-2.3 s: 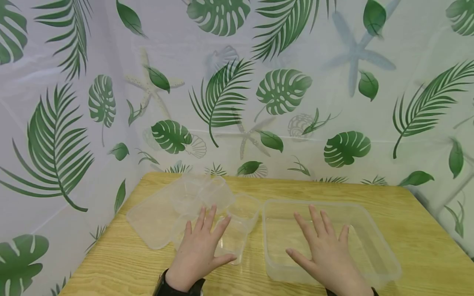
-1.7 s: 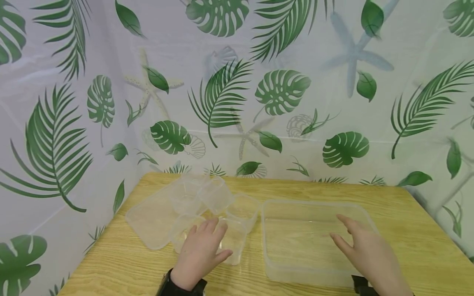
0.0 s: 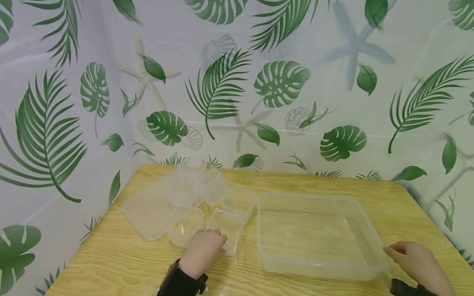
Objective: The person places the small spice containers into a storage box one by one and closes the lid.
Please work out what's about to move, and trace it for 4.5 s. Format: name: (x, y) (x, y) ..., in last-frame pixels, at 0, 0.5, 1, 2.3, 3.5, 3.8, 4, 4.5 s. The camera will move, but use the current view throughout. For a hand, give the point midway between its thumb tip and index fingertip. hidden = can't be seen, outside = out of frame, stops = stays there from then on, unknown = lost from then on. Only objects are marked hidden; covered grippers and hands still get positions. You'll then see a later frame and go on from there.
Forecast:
small clear plastic spice container: (225, 230) (226, 231) (224, 232) (274, 214) (282, 237) stops
left hand: (232, 242) (228, 237) (225, 237) (276, 222) (282, 239) (287, 243) (290, 244) (292, 243)

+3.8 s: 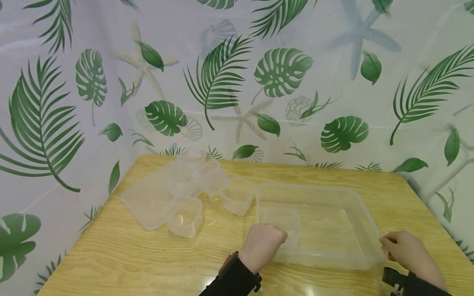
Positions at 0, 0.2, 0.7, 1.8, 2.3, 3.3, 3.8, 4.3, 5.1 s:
small clear plastic spice container: (281, 229) (282, 229) (284, 230) (292, 231) (313, 234) (335, 236) (345, 237) (349, 239) (359, 240)
left hand: (286, 234) (289, 235) (290, 234) (290, 235) (307, 247) (331, 251) (339, 252) (341, 253) (348, 253)

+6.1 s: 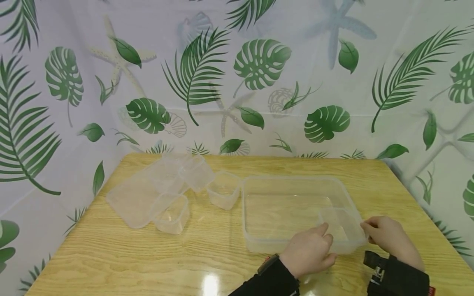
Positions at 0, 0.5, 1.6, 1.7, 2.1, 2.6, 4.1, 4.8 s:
left hand: (332, 242) (322, 240) (268, 201) (264, 198) (249, 190) (227, 180) (204, 174) (207, 178)

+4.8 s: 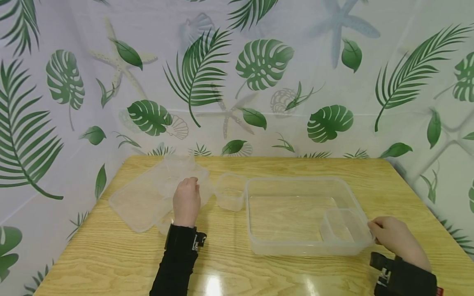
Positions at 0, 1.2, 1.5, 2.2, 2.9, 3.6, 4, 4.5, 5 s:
small clear plastic spice container: (197, 183) (200, 174) (210, 175) (250, 185) (267, 195) (272, 206) (271, 209) (271, 213) (269, 214)
left hand: (210, 180) (214, 173) (225, 173) (258, 190) (272, 201) (275, 207) (276, 209) (275, 215) (276, 218)

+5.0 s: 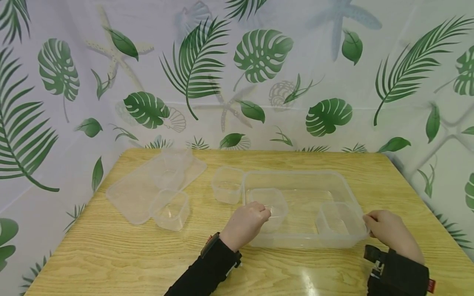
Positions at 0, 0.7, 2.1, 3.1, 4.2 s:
small clear plastic spice container: (266, 208) (265, 208) (266, 207) (272, 204) (289, 195)
left hand: (273, 212) (272, 211) (263, 213) (272, 219) (281, 205)

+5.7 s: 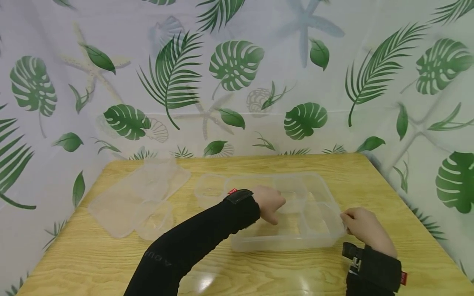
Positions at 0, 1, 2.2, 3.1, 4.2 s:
small clear plastic spice container: (290, 194) (306, 191) stops
left hand: (281, 208) (296, 207) (300, 204) (234, 181) (218, 194)

